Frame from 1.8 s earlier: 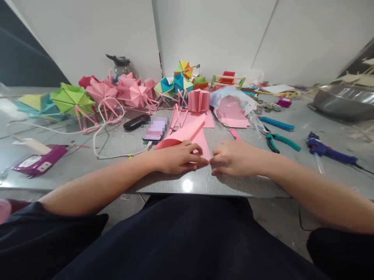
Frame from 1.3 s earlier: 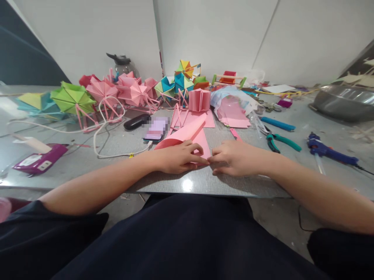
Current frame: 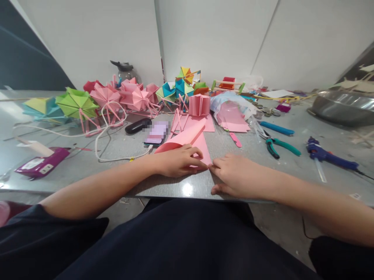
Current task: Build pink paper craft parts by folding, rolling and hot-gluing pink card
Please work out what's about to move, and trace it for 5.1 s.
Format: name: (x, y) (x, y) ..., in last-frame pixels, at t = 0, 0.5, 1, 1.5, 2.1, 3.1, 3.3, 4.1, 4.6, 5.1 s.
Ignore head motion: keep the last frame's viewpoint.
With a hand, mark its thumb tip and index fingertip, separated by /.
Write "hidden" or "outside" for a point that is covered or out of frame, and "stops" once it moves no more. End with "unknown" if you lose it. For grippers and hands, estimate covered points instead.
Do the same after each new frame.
left hand: (199, 172)/(207, 172) (197, 166)/(204, 169) (199, 167)/(202, 170) (197, 168)/(206, 170) (196, 168)/(207, 171) (201, 169)/(207, 169) (203, 168)/(204, 166) (200, 169)/(207, 172) (201, 169)/(208, 165) (196, 167)/(207, 164)
right hand: (211, 191)/(215, 176) (209, 194)/(213, 174) (206, 195)/(210, 172) (208, 195)/(212, 173) (208, 196)/(210, 172) (213, 185)/(212, 175) (213, 186)/(211, 175) (211, 184)/(207, 171) (211, 183)/(206, 173) (208, 185)/(201, 170)

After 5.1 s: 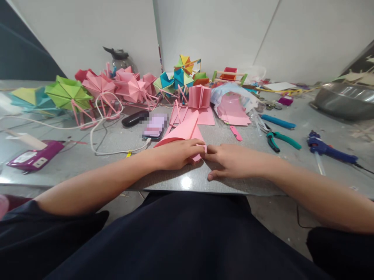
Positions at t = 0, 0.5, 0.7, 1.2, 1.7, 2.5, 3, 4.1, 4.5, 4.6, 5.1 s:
pink paper sheet: (185, 133) (185, 132) (184, 132) (184, 132) (184, 132) (190, 143) (189, 143) (190, 142) (191, 145) (191, 144) (188, 145)
left hand: (195, 161)/(206, 157) (194, 160)/(200, 163) (194, 160)/(201, 163) (195, 159)/(203, 156) (196, 167)/(196, 156) (197, 192)/(203, 171) (192, 201)/(200, 173) (194, 179)/(198, 165) (190, 184)/(200, 167) (190, 182)/(197, 160) (191, 172)/(197, 150)
right hand: (207, 178)/(200, 164) (208, 176)/(200, 162) (210, 174)/(203, 161) (205, 173)/(203, 164) (203, 172)/(200, 161) (213, 191)/(215, 177) (205, 193)/(205, 173) (201, 206)/(199, 171) (201, 205)/(198, 172) (201, 206)/(198, 173) (203, 215)/(199, 172)

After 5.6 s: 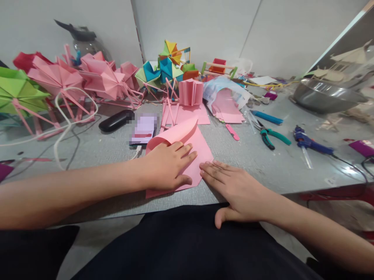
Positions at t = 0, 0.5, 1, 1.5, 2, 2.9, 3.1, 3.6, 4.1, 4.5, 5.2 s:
pink paper sheet: (186, 149) (185, 149) (182, 148) (182, 144) (192, 148) (198, 153) (200, 153) (201, 152) (200, 154) (198, 156) (196, 153)
left hand: (193, 181)/(196, 155) (192, 179)/(201, 159) (193, 183)/(199, 154) (191, 185)/(196, 153) (198, 192)/(201, 162) (191, 181)/(210, 184) (190, 181)/(210, 184) (188, 183)/(209, 183) (192, 182)/(211, 184) (197, 183)/(207, 162) (198, 180)/(202, 156)
right hand: (208, 228)/(198, 174) (207, 228)/(196, 173) (204, 226)/(193, 169) (195, 220)/(188, 166) (200, 232)/(197, 172) (210, 239)/(202, 173) (213, 240)/(202, 172) (214, 237)/(205, 165) (213, 224)/(210, 179) (213, 236)/(208, 178) (200, 221)/(198, 167)

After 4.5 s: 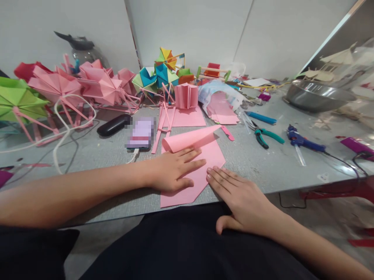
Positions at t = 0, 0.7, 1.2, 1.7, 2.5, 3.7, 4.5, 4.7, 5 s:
pink paper sheet: (194, 157) (193, 154) (199, 158) (198, 156) (193, 156) (197, 151) (212, 170) (208, 169) (210, 162)
left hand: (194, 184)/(204, 163) (195, 181)/(199, 157) (196, 198)/(201, 196) (197, 190)/(203, 188) (192, 188)/(198, 156) (184, 173)/(179, 176) (194, 207)/(194, 189) (201, 224)/(198, 183) (204, 226)/(195, 172)
right hand: (210, 235)/(204, 178) (198, 221)/(195, 168) (196, 224)/(192, 171) (203, 217)/(199, 178) (198, 225)/(192, 171) (208, 164)/(204, 168) (212, 207)/(212, 184) (207, 219)/(209, 180) (212, 224)/(205, 168)

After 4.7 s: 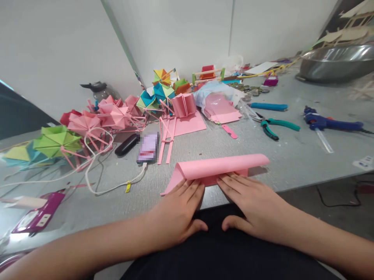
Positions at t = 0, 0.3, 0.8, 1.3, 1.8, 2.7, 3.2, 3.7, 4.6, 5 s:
pink paper sheet: (213, 171) (214, 164) (211, 157) (214, 167) (210, 155) (210, 148) (212, 173) (207, 170) (207, 160) (207, 157)
left hand: (210, 228)/(205, 187) (212, 230)/(202, 176) (212, 219)/(204, 169) (220, 237)/(214, 177) (215, 215)/(212, 166) (199, 162)/(197, 165) (196, 190)/(194, 198) (209, 230)/(198, 180) (210, 229)/(203, 176) (205, 215)/(199, 165)
right hand: (217, 223)/(216, 182) (223, 228)/(211, 171) (223, 215)/(210, 167) (220, 215)/(220, 181) (226, 217)/(213, 167) (214, 171)/(208, 158) (220, 227)/(209, 190) (220, 235)/(207, 177) (218, 226)/(201, 171) (214, 214)/(203, 168)

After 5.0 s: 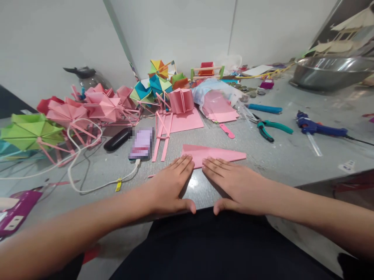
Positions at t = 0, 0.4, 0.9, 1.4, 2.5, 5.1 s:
pink paper sheet: (203, 156) (201, 153) (195, 152) (197, 153) (203, 170) (200, 166)
blue hot glue gun: (317, 127) (317, 127) (317, 127) (317, 127) (317, 127) (267, 135)
left hand: (200, 216)/(195, 164) (198, 196)/(194, 160) (191, 167)/(191, 160) (192, 163)/(192, 159) (210, 230)/(200, 177) (204, 208)/(198, 167)
right hand: (209, 215)/(198, 167) (211, 209)/(198, 162) (206, 183)/(194, 155) (205, 154)/(207, 156) (215, 210)/(209, 178) (266, 140)/(269, 141)

